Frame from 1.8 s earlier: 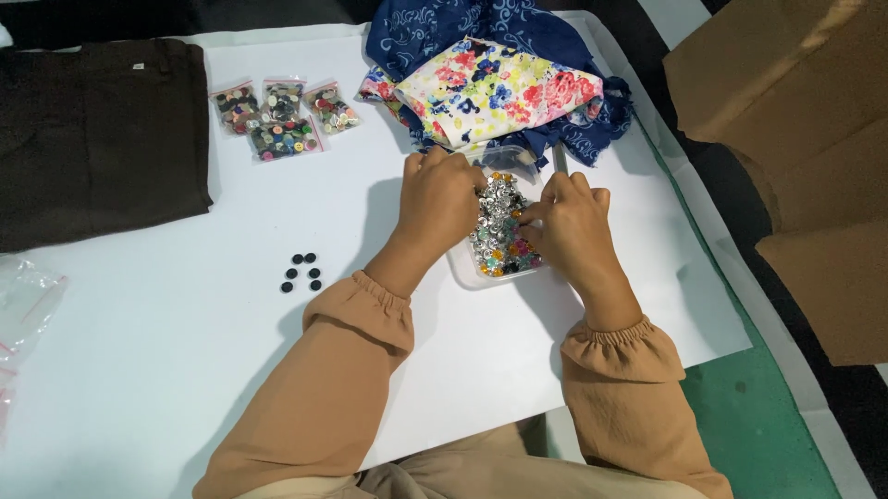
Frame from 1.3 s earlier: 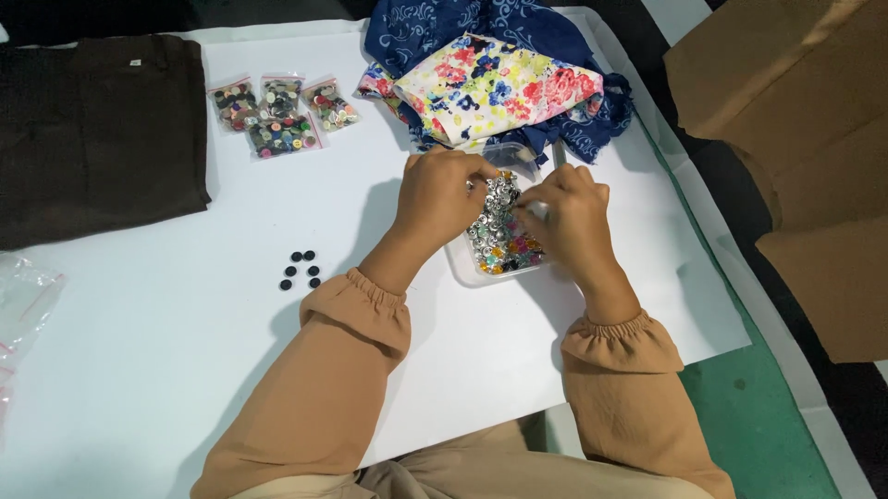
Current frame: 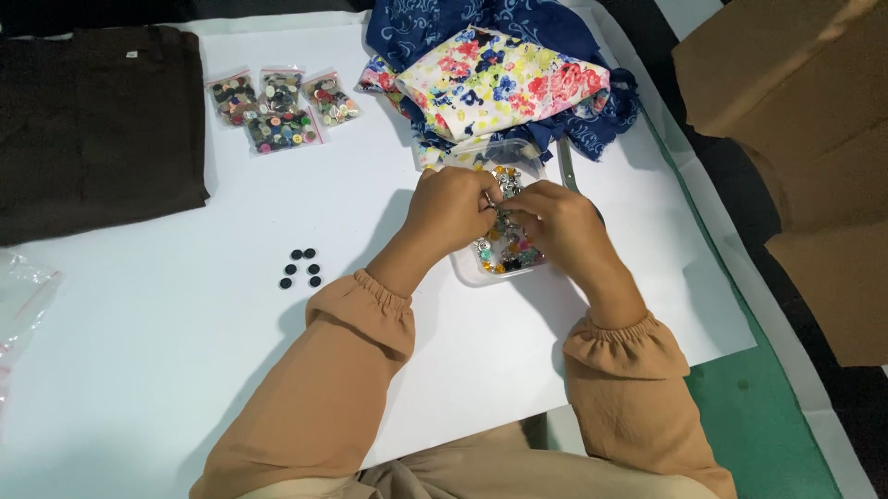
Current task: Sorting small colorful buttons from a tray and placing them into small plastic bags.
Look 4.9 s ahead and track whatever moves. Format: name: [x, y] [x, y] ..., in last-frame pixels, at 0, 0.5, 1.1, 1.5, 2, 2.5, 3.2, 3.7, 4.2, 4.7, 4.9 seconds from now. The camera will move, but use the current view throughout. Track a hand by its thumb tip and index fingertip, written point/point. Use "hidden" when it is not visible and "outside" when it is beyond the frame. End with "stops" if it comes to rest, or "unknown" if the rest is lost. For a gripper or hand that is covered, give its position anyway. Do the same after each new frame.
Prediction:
round black button: hidden hidden hidden hidden hidden [370, 258] [294, 300] stops
round black button: hidden hidden hidden hidden [509, 267] [456, 228] [321, 297] stops
left hand: [487, 212]/[495, 204] [490, 244]/[497, 248] [492, 240]/[499, 242] [492, 235]/[499, 237] [494, 218]/[500, 212] [369, 264]/[370, 257] [296, 303]/[296, 289] [422, 290]/[428, 280] [513, 209]/[531, 197] [502, 203]/[518, 190] [531, 225]/[543, 221]
right hand: [514, 214]/[502, 207] [530, 219]/[521, 214] [527, 235]/[524, 223] [515, 267]/[518, 253] [510, 263]/[505, 249] [457, 228]/[452, 225] [327, 304]/[318, 293] [524, 249]/[518, 240] [511, 271]/[518, 262] [530, 251]/[521, 232] [554, 199]/[561, 186]

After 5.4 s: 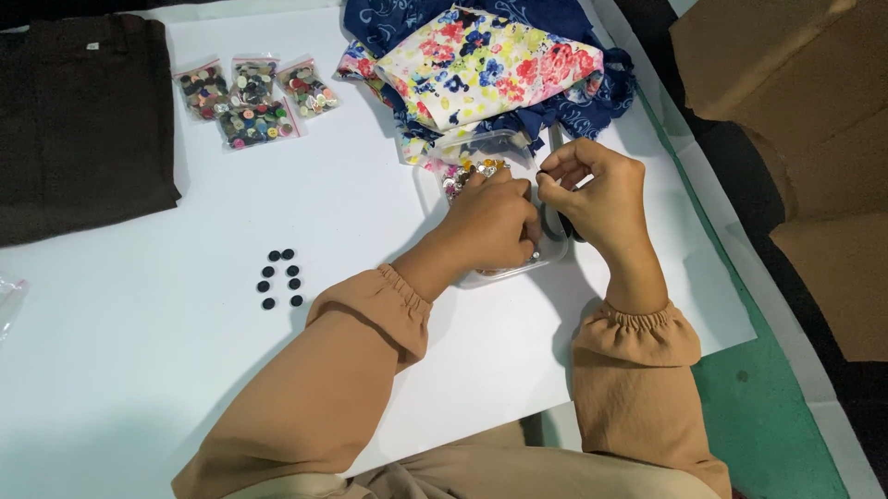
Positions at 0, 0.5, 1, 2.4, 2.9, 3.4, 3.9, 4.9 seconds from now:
round black button: [541, 173] [537, 171] [538, 167] [502, 193] [414, 235] [287, 304] stops
left hand: [522, 244]/[528, 240] [529, 251]/[534, 250] [493, 199]/[500, 203] [441, 178]/[460, 161] [220, 309]/[231, 290] [257, 338]/[263, 325] [172, 353]/[173, 338] outside
right hand: [539, 177]/[548, 167] [539, 174]/[544, 165] [537, 171]/[544, 162] [502, 201]/[503, 192] [413, 233]/[411, 232] [280, 314]/[272, 312] [216, 357]/[204, 362] [14, 335]/[8, 333]

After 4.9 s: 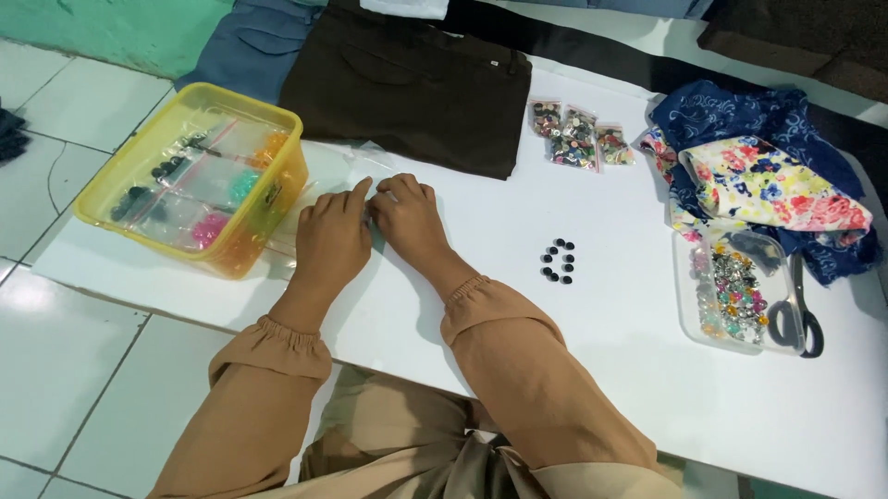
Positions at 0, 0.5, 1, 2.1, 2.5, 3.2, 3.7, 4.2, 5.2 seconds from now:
small clear zip bag: hidden [376, 202] [425, 187] [518, 209] [531, 219] [513, 217] stops
round black button: [559, 243] [559, 243] [559, 243] [559, 243] [559, 243] [559, 243] [559, 246] [554, 203] hidden
round black button: [569, 245] [569, 245] [569, 245] hidden hidden hidden [569, 242] [561, 205] hidden
left hand: [360, 228]/[366, 182] [362, 223]/[373, 186] [419, 189]/[421, 179] [506, 211]/[508, 210] [530, 233]/[540, 186] [530, 224]/[534, 187] [529, 224]/[534, 188] [537, 234]/[541, 194] [535, 229]/[539, 191]
right hand: [378, 210]/[374, 207] [385, 212]/[382, 211] [435, 187]/[436, 190] [523, 204]/[523, 198] [536, 215]/[527, 204] [573, 246]/[563, 233] [568, 252]/[558, 241] [551, 213]/[556, 195] [562, 261]/[547, 244]

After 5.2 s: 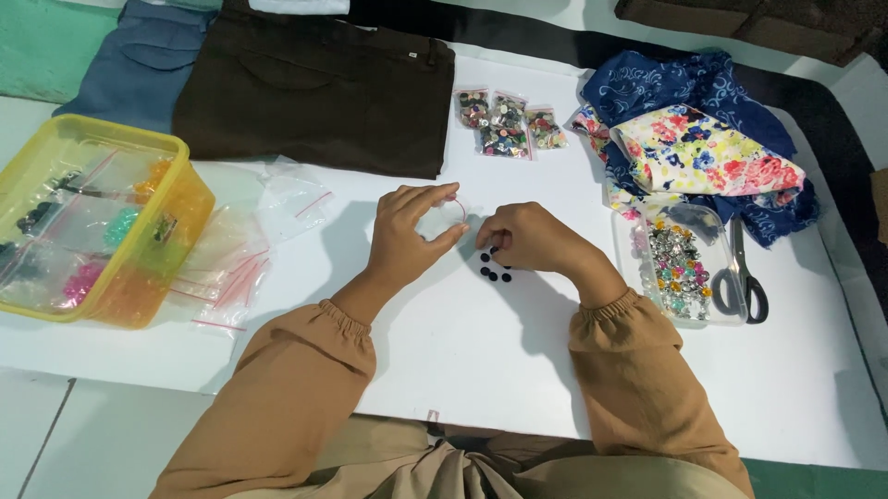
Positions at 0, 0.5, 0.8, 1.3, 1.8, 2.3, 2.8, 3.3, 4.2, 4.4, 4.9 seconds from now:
small clear zip bag: [441, 219] [443, 220] [448, 223] [449, 222] [444, 223] [445, 223] [451, 226] [454, 231] stops
round black button: [491, 248] [490, 239] [483, 205] hidden hidden hidden hidden hidden hidden hidden hidden
round black button: [507, 255] [507, 255] [507, 255] [507, 255] [508, 255] [511, 259] [504, 214] hidden hidden hidden hidden
round black button: [486, 256] [486, 242] [476, 207] hidden hidden hidden hidden hidden hidden hidden hidden
round black button: [506, 265] [506, 265] [506, 265] [506, 265] [506, 265] [505, 264] [497, 215] hidden hidden hidden hidden
round black button: [506, 277] [506, 277] [506, 277] [506, 277] [506, 277] [506, 277] [506, 277] [506, 277] [500, 274] [496, 273] [496, 234]
round black button: [493, 276] [493, 276] [493, 276] [493, 276] [493, 276] [493, 276] [493, 276] [493, 276] [493, 276] [489, 276] [492, 234]
left hand: [462, 227]/[458, 187] [463, 226]/[459, 187] [466, 233]/[464, 190] [468, 232]/[466, 190] [466, 231]/[466, 189] [467, 232]/[466, 190] [471, 234]/[469, 192] stops
right hand: [497, 255]/[481, 240] [494, 246]/[480, 237] [477, 213]/[474, 199] [491, 208]/[485, 196] [514, 262]/[496, 254] [513, 271]/[497, 258] [498, 226]/[496, 208] [478, 222]/[476, 197] [498, 288]/[490, 267] [495, 287]/[491, 272] [498, 248]/[494, 231]

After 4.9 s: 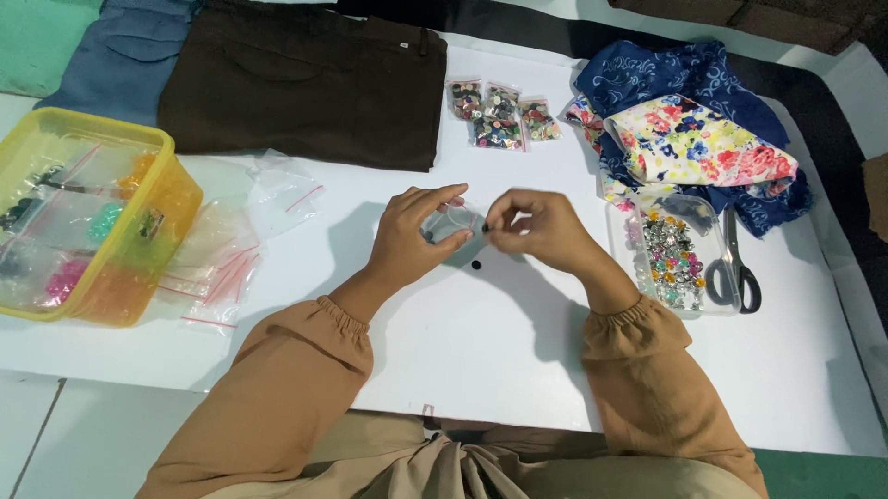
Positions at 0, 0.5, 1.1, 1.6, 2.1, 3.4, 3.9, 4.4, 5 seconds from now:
small clear zip bag: [448, 225] [452, 228] [436, 212] [455, 224] [449, 223] [389, 234] [17, 233] [43, 170] [55, 161]
round black button: [476, 265] [476, 265] [475, 263] [483, 201] hidden hidden hidden hidden hidden
round black button: [488, 227] [475, 208] hidden hidden hidden hidden hidden hidden hidden
round black button: [484, 227] [471, 208] hidden hidden hidden hidden hidden hidden hidden
left hand: [468, 231]/[466, 189] [469, 237]/[469, 194] [457, 215]/[450, 168] [469, 235]/[469, 184] [463, 232]/[469, 181] [387, 257]/[356, 208] [20, 231]/[8, 221] [6, 163]/[18, 173] [4, 148]/[34, 142]
right hand: [491, 242]/[487, 224] [472, 214]/[477, 193] [474, 274]/[464, 258] [481, 207]/[488, 190] [457, 229]/[462, 222] [394, 240]/[394, 228] [75, 216]/[60, 212] [91, 182]/[78, 181] [216, 152]/[179, 143]

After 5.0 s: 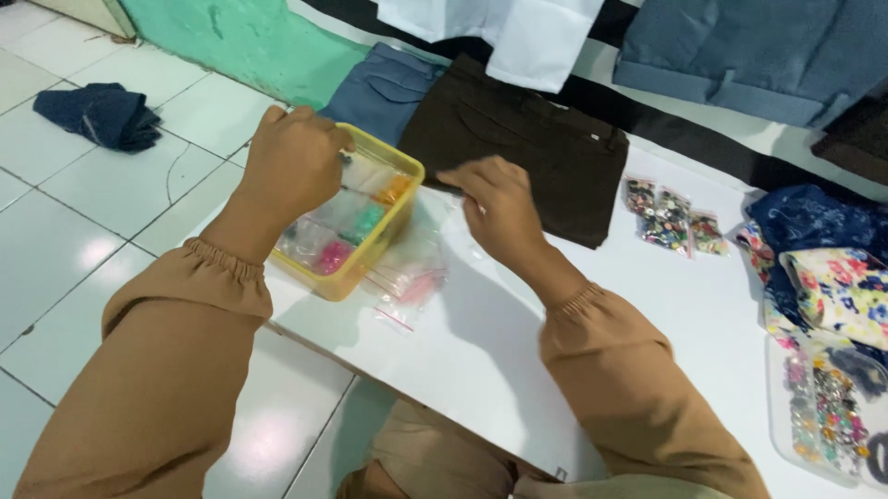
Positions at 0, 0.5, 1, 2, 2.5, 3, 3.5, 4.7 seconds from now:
left hand: [327, 151]/[342, 151] [620, 269]/[626, 270] [829, 409]/[835, 412] [819, 399]/[831, 403] [818, 406]/[822, 411] [809, 431]/[816, 432] [814, 427]/[822, 433] [854, 420]/[855, 414]
right hand: [465, 194]/[445, 180] [708, 322]/[694, 310] outside [858, 436]/[852, 421] outside/[885, 420] [849, 452]/[852, 439] [840, 450]/[844, 437] [887, 423]/outside

